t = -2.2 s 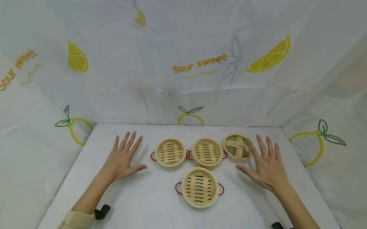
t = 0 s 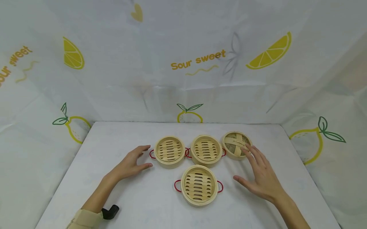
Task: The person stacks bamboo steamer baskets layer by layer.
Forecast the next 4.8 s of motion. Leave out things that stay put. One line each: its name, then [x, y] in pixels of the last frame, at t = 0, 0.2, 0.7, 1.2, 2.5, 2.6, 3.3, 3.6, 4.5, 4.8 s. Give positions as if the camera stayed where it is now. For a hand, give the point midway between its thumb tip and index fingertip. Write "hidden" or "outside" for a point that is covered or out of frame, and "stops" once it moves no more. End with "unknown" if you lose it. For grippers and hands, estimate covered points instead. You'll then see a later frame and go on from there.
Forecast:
right hand: [242, 164] [240, 165] [235, 169] [226, 176] [212, 186] [212, 187] [206, 187] stops

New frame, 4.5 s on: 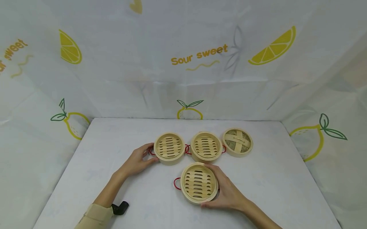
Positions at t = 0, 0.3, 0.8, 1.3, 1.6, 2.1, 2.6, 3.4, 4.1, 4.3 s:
bamboo steamer basket with red handles: [200, 183] [199, 182] [200, 178] [200, 173] [198, 170] [194, 165] [190, 160] [184, 155] [178, 152] [176, 152]
right hand: [206, 185] [206, 183] [207, 180] [208, 176] [207, 173] [202, 168] [197, 163] [192, 157] [185, 154] [184, 153]

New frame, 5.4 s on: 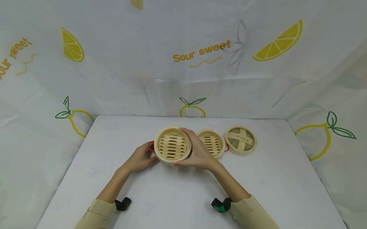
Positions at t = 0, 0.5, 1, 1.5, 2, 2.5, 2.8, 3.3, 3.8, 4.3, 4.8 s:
right hand: [180, 146] [179, 144] [178, 143] [177, 143] [178, 141] stops

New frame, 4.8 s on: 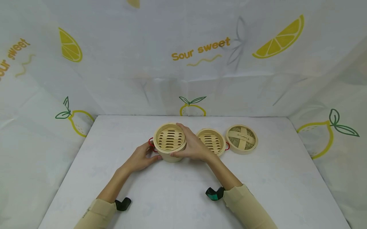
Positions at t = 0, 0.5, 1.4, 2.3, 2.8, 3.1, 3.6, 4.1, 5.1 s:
right hand: [177, 139] [177, 139] [186, 138] [206, 138] [212, 141] [213, 143] [213, 144] stops

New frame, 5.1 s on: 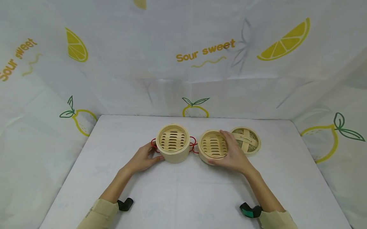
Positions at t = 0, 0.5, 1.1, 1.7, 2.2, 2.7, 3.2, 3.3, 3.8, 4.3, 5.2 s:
bamboo steamer basket with red handles: [214, 146] [218, 145] [220, 143] [218, 142] [213, 137] [211, 135] [207, 134] [206, 134] [200, 134] [193, 133] [182, 132]
right hand: [219, 146] [222, 145] [225, 144] [223, 142] [220, 138] [217, 136] [212, 136] [211, 136] [205, 135] [199, 135] [187, 134]

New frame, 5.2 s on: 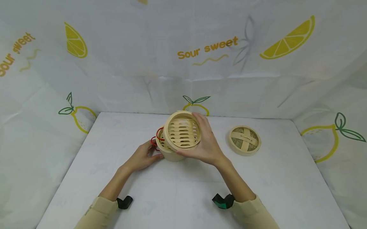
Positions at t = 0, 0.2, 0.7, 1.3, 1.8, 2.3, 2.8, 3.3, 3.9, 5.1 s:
bamboo steamer basket with red handles: [183, 131] [181, 131] [179, 131] [176, 131] [174, 131] [173, 132] [172, 132] stops
right hand: [188, 133] [186, 132] [184, 132] [181, 132] [180, 132] [178, 132] [176, 133] stops

